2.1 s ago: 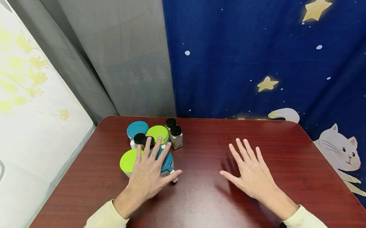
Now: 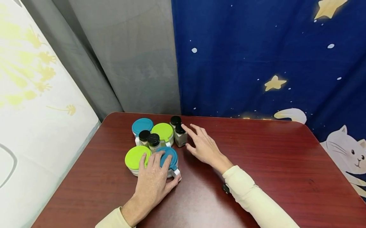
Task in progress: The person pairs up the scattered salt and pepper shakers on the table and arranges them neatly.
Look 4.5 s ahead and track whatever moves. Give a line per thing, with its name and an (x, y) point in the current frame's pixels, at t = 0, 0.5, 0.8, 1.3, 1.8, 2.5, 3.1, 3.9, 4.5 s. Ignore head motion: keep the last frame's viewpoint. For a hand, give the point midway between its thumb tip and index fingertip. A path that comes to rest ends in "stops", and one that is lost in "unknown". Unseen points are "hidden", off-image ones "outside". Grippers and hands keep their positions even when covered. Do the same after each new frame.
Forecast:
blue-lidded seasoning jar: (167, 161) (167, 161) (167, 162) (168, 161) (170, 162) (171, 162) (173, 163) (173, 162) (176, 163)
square black-capped shaker: (181, 136) (181, 136) (182, 137) (183, 140) (186, 145) (190, 150) (191, 155) (191, 156) (195, 156)
right hand: (181, 135) (178, 135) (178, 135) (179, 138) (182, 143) (186, 149) (186, 153) (186, 153) (189, 155)

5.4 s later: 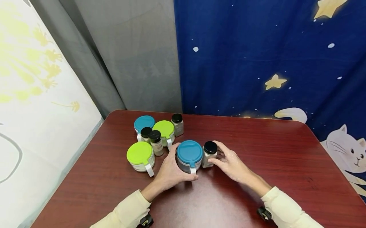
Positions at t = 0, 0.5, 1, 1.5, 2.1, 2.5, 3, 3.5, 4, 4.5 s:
blue-lidded seasoning jar: (189, 156) (196, 156) (200, 156) (205, 154) (210, 153) (216, 152) (221, 150) (226, 149) (232, 148) (236, 147)
square black-capped shaker: (209, 154) (216, 154) (219, 153) (225, 152) (230, 152) (235, 151) (241, 149) (245, 149) (251, 148) (256, 148)
left hand: (188, 159) (194, 160) (197, 159) (202, 157) (208, 156) (214, 155) (219, 153) (224, 152) (230, 151) (235, 150)
right hand: (205, 152) (212, 153) (215, 152) (221, 151) (227, 150) (232, 150) (237, 148) (241, 149) (248, 148) (254, 147)

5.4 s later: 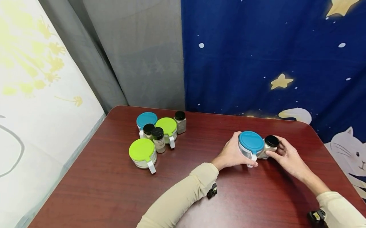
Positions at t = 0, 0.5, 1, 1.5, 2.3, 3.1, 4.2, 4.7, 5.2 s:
blue-lidded seasoning jar: (250, 145) (255, 144) (256, 142) stops
square black-capped shaker: (269, 146) (273, 145) (274, 144) (276, 143) stops
left hand: (249, 149) (253, 148) (254, 146) (255, 145) (255, 145) (244, 140) (222, 153) (212, 159) (196, 173)
right hand: (266, 145) (270, 144) (270, 143) (271, 141) (273, 140) (292, 146) (264, 167) (240, 168) (223, 163)

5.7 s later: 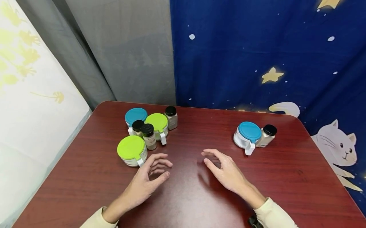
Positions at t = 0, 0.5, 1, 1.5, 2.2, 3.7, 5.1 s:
round black-capped shaker: (149, 136) (149, 136) (149, 136) (149, 136) (149, 137) (153, 145) (158, 147)
left hand: (166, 166) (140, 156) (118, 147) (121, 148) (129, 151) (133, 153) (131, 155)
right hand: (200, 156) (180, 149) (167, 145) (158, 134) (146, 135) (148, 147) (151, 147)

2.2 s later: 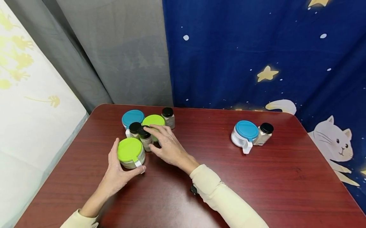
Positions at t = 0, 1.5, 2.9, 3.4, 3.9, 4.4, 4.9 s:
green-lidded seasoning jar: (131, 153) (133, 155) (129, 155) (135, 158) (142, 160) (148, 161) (155, 162)
round black-capped shaker: (146, 139) (150, 146) (155, 148) (162, 152) (171, 153) (175, 154) (180, 156)
left hand: (127, 153) (130, 155) (128, 157) (134, 160) (141, 161) (146, 163) (153, 164)
right hand: (143, 137) (145, 148) (149, 148) (156, 153) (165, 154) (169, 155) (174, 157)

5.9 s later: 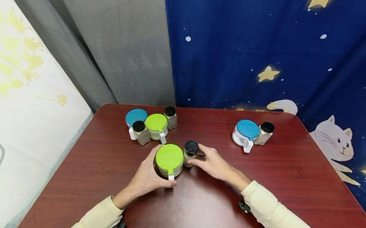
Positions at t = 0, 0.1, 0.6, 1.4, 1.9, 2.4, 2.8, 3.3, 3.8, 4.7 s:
green-lidded seasoning jar: (170, 160) (171, 160) (175, 159) (190, 159) (200, 158) (206, 159) (211, 155) (218, 155) (229, 156) (245, 157)
round black-capped shaker: (190, 154) (191, 154) (195, 153) (211, 153) (221, 154) (230, 155) (234, 154) (246, 157) (256, 157) (270, 157)
left hand: (167, 163) (168, 163) (172, 162) (188, 161) (199, 161) (205, 161) (209, 158) (217, 159) (229, 159) (246, 161)
right hand: (184, 155) (184, 155) (188, 154) (204, 155) (215, 156) (224, 156) (229, 155) (240, 158) (250, 157) (265, 157)

